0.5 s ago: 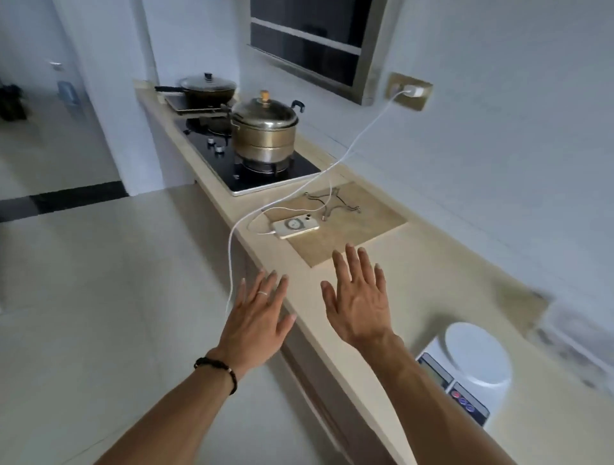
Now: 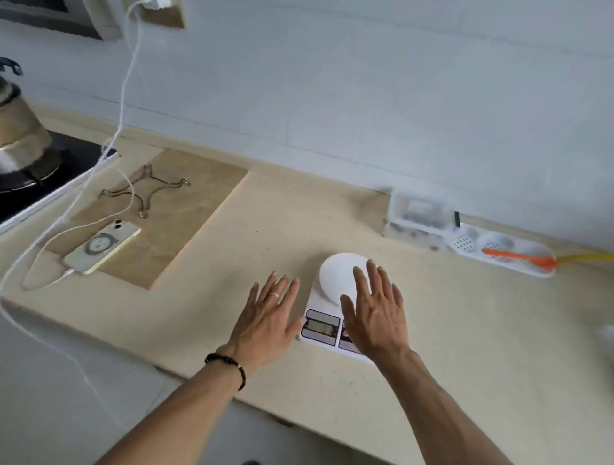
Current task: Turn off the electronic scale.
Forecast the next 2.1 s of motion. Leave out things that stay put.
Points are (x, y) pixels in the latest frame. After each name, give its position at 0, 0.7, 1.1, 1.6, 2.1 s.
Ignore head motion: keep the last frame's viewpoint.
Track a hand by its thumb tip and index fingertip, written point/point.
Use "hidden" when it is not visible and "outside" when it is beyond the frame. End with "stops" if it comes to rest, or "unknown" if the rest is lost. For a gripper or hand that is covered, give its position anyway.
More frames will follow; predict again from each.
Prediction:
white electronic kitchen scale: (341, 303) (341, 303) (341, 303) (341, 280) (348, 234)
left hand: (303, 315)/(295, 276) (326, 338)/(317, 291) (325, 337)/(316, 290) (320, 312)/(310, 272) (329, 258)/(323, 224)
right hand: (346, 294)/(357, 271) (347, 327)/(383, 313) (348, 324)/(383, 308) (335, 328)/(374, 290) (343, 270)/(373, 248)

